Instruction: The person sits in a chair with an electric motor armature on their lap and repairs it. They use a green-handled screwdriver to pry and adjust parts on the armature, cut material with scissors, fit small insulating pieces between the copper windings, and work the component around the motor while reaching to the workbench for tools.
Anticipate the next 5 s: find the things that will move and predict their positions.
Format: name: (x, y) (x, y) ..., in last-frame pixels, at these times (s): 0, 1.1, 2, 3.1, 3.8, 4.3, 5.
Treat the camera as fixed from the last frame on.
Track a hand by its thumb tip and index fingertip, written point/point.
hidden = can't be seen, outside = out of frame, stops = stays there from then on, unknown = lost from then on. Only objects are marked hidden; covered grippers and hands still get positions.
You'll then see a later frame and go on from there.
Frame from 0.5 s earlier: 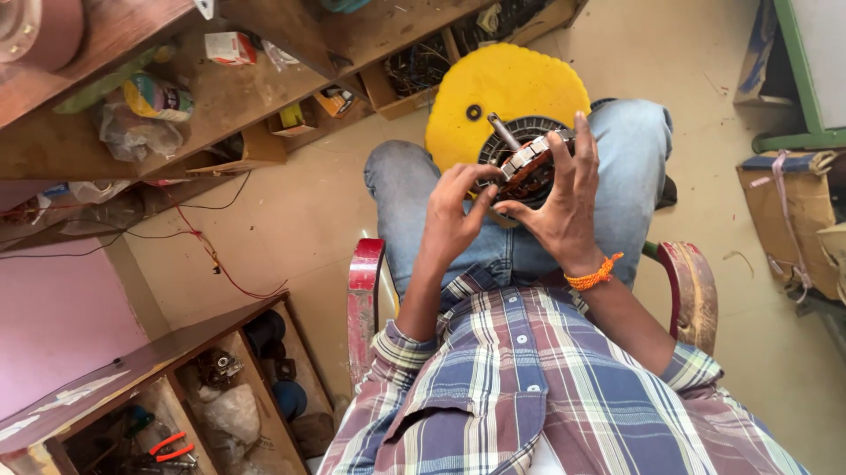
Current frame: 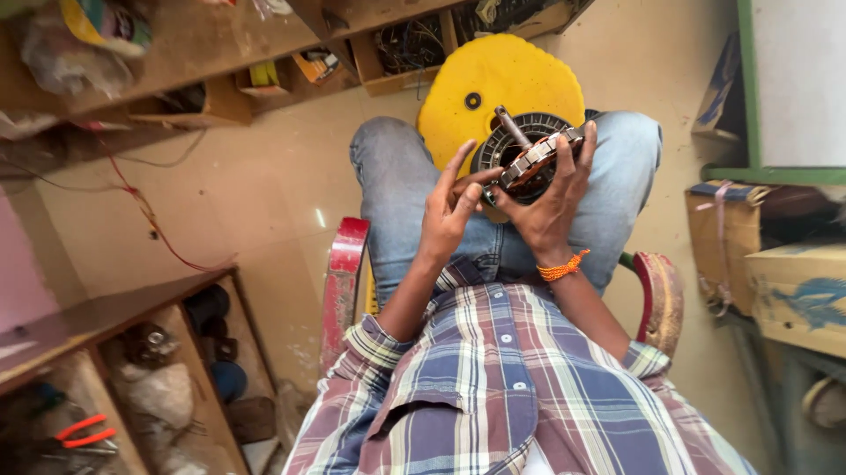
copper-wound motor armature: (537, 158) (592, 238) (586, 192) (512, 139) stops
left hand: (478, 184)/(470, 143) (545, 178)/(556, 170) (559, 238)/(570, 229) (515, 101)/(526, 116) (457, 170)/(435, 147) (472, 125)/(487, 119) (412, 154)/(420, 141)
right hand: (483, 180)/(570, 119) (611, 302)/(708, 194) (588, 253)/(625, 144) (604, 168)/(608, 154) (607, 165)/(602, 158) (591, 170)/(586, 161) (562, 174)/(560, 173)

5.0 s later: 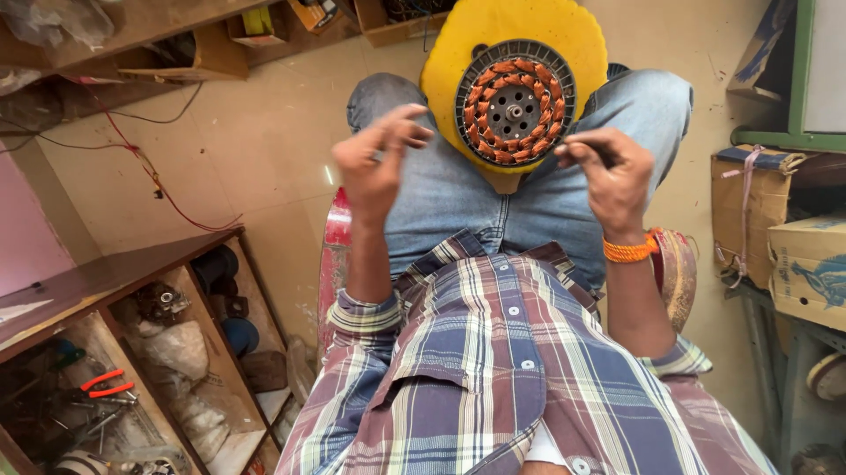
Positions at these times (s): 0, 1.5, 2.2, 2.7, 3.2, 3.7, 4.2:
green-handled screwdriver: hidden outside (636, 141) (568, 126) (557, 119) (600, 114) (698, 121)
left hand: (408, 120)/(418, 105) (412, 143)/(417, 137) (467, 125)/(472, 116) (443, 135)/(448, 126) (447, 132)/(453, 122) (442, 130)/(449, 121) (546, 82)/(556, 64)
right hand: (572, 142)/(569, 140) outside (637, 141)/(655, 116) (560, 130)/(568, 113) (555, 126)/(557, 103) (592, 107)/(599, 90) (702, 117)/(701, 104)

